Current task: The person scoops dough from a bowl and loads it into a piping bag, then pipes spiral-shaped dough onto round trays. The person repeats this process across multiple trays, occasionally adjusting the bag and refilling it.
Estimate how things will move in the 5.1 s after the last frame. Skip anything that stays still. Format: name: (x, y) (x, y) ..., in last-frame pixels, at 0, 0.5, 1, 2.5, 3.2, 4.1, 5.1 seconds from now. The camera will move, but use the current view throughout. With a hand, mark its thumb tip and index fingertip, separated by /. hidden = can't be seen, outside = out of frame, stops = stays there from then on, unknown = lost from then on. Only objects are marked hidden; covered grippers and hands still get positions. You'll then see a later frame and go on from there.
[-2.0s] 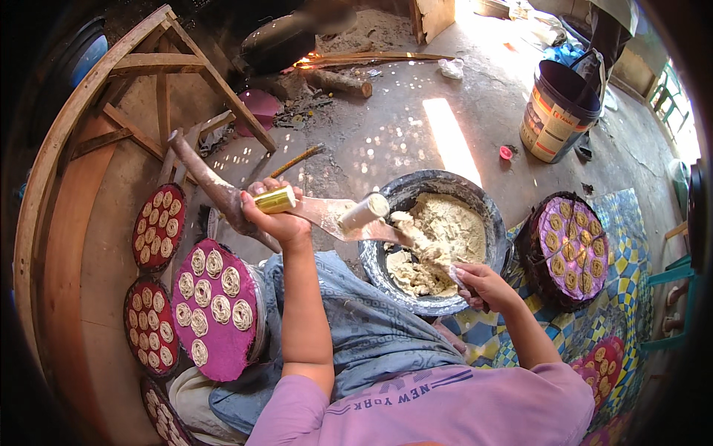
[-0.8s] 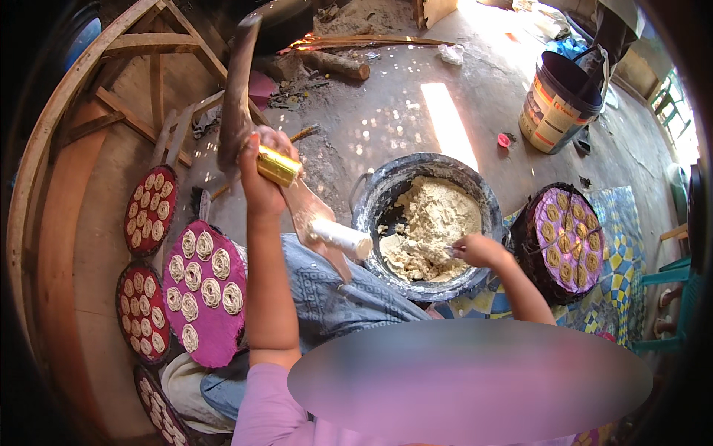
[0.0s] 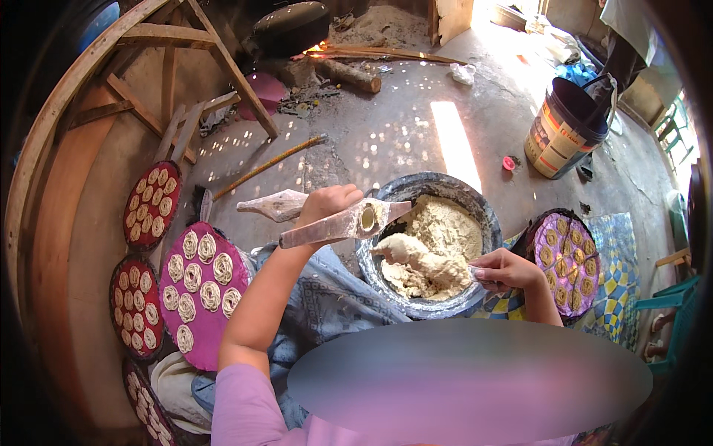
wooden dough press with brass cylinder: (365, 220) (354, 212) (374, 218) (389, 220) (388, 203) (409, 216) (348, 180)
wooden plunger with wide handle: (287, 205) (267, 195) (288, 199) (319, 207) (301, 198) (325, 216) (309, 179)
dough-covered spatula: (457, 270) (432, 284) (434, 289) (462, 259) (448, 217) (435, 229) (431, 271)
left hand: (361, 213)/(354, 205) (345, 199)/(339, 184) (364, 204)/(363, 196) (388, 218)/(385, 204) (386, 196)/(372, 188) (408, 218)/(401, 204) (357, 183)/(346, 172)
right hand: (477, 273)/(464, 273) (441, 288)/(442, 288) (438, 307)/(436, 300) (484, 265)/(468, 266) (497, 243)/(485, 225) (474, 247)/(458, 228) (449, 284)/(447, 275)

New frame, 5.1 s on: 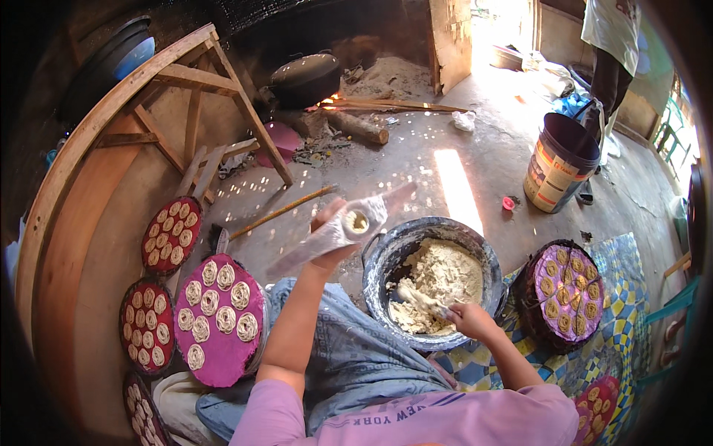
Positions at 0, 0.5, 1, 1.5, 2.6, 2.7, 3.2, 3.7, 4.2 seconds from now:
wooden dough press with brass cylinder: (355, 222) (165, 295) (145, 342) (188, 316) (265, 406) (275, 396) (190, 334) (184, 335) (196, 328)
wooden plunger with wide handle: (322, 221) (266, 300) (245, 343) (281, 347) (260, 364) (250, 346) (171, 310) (169, 316) (182, 312)
dough-covered spatula: (435, 308) (460, 323) (460, 323) hidden hidden hidden hidden hidden hidden
left hand: (363, 225)/(354, 215) (185, 291)/(181, 285) (154, 339)/(156, 336) (197, 316)/(201, 312) (268, 419)/(232, 373) (153, 413)/(157, 364) (134, 340)/(134, 321) (131, 347)/(133, 334) (140, 340)/(143, 330)
right hand: (450, 317)/(448, 309) (457, 274)/(450, 272) (459, 262)/(458, 259) (306, 305)/(278, 352) (285, 364)/(313, 394) (274, 344)/(318, 395) (177, 296)/(209, 315) (174, 305)/(201, 319) (192, 300)/(221, 309)

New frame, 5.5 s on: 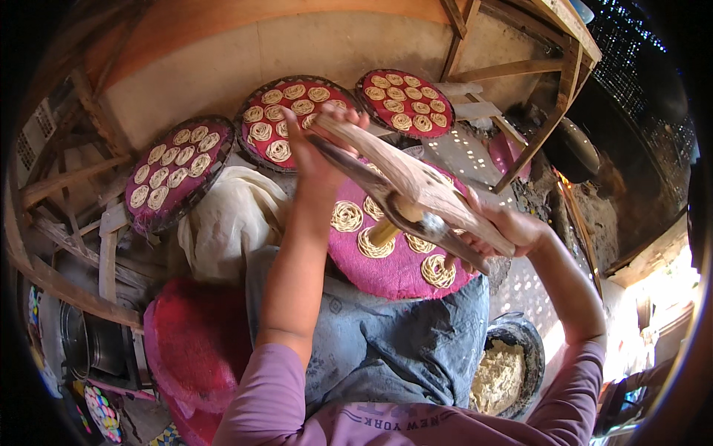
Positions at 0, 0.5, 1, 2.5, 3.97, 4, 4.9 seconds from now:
wooden dough press with brass cylinder: (402, 213) (424, 248) (435, 251) (333, 364) (526, 274) (528, 277) (536, 288)
wooden plunger with wide handle: (420, 184) (434, 215) (445, 225) (349, 329) (550, 265) (551, 269) (551, 290)
round red mesh mat: (198, 337) (198, 337) (198, 337) (198, 337) (106, 331) (107, 324) (411, 159)
left hand: (285, 111)/(321, 115) (314, 147)/(344, 149) (325, 154)/(352, 162) (154, 312)/(136, 297) (80, 286)/(77, 255) (83, 279)/(81, 244) (359, 113)/(339, 78)
right hand: (474, 192)/(444, 234) (484, 222)/(472, 272) (488, 234)/(476, 269) (399, 384)/(367, 378) (514, 310)/(492, 284) (514, 311)/(492, 286) (521, 316)/(506, 296)

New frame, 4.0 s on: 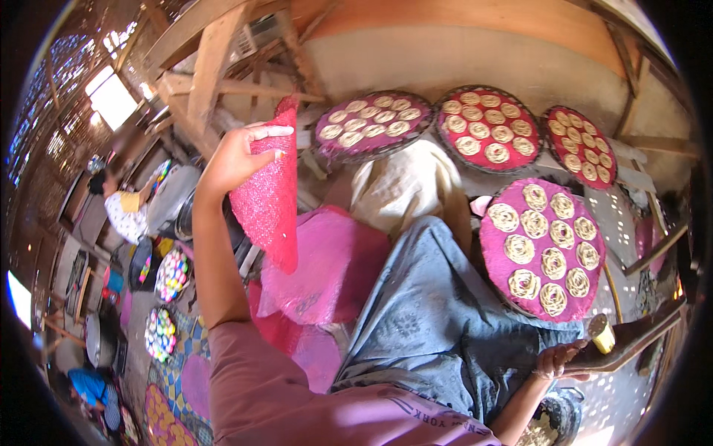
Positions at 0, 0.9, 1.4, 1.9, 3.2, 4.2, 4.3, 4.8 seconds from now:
wooden dough press with brass cylinder: (610, 348) (610, 365) (611, 367) stops
wooden plunger with wide handle: (631, 350) (619, 375) (621, 375) (621, 374) (617, 383) stops
round red mesh mat: (269, 195) (572, 189) (538, 249) (542, 250) (616, 179) (539, 246) (543, 246) (584, 249)
left hand: (270, 155)/(282, 131) (539, 130)/(530, 98) (505, 218)/(506, 194) (498, 199)/(517, 197) (618, 92)/(613, 99) (498, 185)/(509, 186) (510, 187)/(523, 189) (603, 184)/(604, 182)
right hand: (583, 377)/(582, 338) (584, 388)/(587, 355) (585, 387)/(588, 356) (586, 385)/(588, 354) (585, 392)/(596, 361) stops

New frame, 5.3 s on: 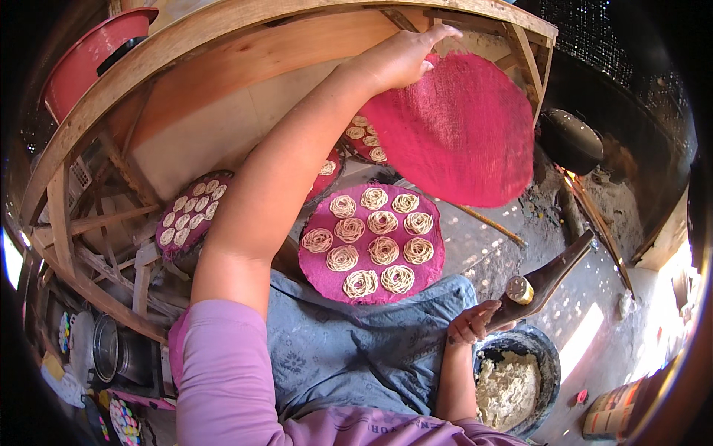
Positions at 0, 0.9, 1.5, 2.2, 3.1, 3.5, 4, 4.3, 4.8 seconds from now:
wooden dough press with brass cylinder: (530, 293) (529, 292) (524, 289) (333, 230) (308, 218) (319, 216) (329, 197) (317, 196) (310, 206)
wooden plunger with wide handle: (541, 303) (540, 301) (538, 298) (345, 201) (310, 201) (321, 201) (329, 183) (318, 182) (312, 192)
round red mesh mat: (457, 128) (385, 196) (373, 240) stops
left hand: (429, 68)/(446, 54) (325, 181)/(322, 162) (320, 229)/(317, 213) (243, 136)/(276, 144) (232, 174)/(245, 181) (244, 172)/(258, 181) (256, 165)/(266, 170) (250, 160)/(256, 169) (238, 171)/(250, 180)
right hand: (513, 324)/(500, 301) (513, 323)/(499, 298) (511, 321)/(492, 299) (393, 212)/(372, 255) (332, 192)/(348, 226) (345, 195)/(360, 222) (339, 171)/(365, 200) (332, 171)/(362, 196) (323, 183)/(347, 204)

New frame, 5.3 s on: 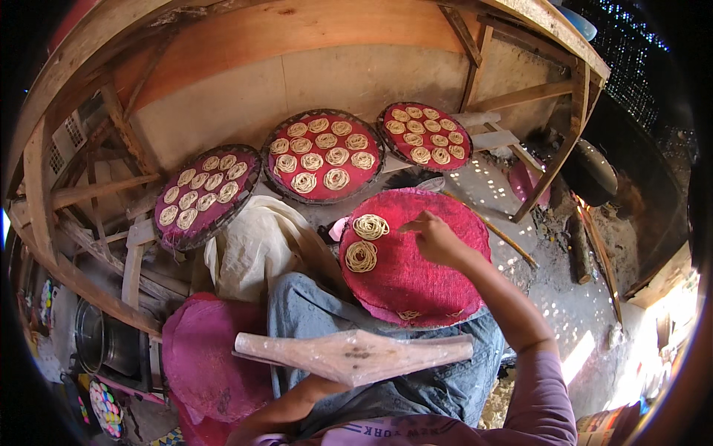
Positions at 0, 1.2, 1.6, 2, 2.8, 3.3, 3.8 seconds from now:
wooden dough press with brass cylinder: (351, 366) (330, 371) (434, 371) (501, 389) (581, 300) (595, 311) (581, 342)
wooden plunger with wide handle: (355, 356) (330, 361) (429, 380) (561, 391) (556, 358) (565, 354) (570, 317)
dough-covered spatula: hidden hidden hidden (500, 437) (500, 437) (487, 418) (591, 443)
left hand: (371, 383)/(380, 355) (344, 378)/(355, 352) (452, 385)/(457, 380) (488, 405)/(493, 397) (580, 322)/(584, 309) (589, 342)/(598, 321) (579, 359)/(586, 344)
right hand: (411, 236)/(396, 227) (389, 314)/(391, 312) (471, 338)/(460, 322) (559, 366)/(572, 343) (479, 435)/(481, 437) (458, 416)/(457, 414) outside

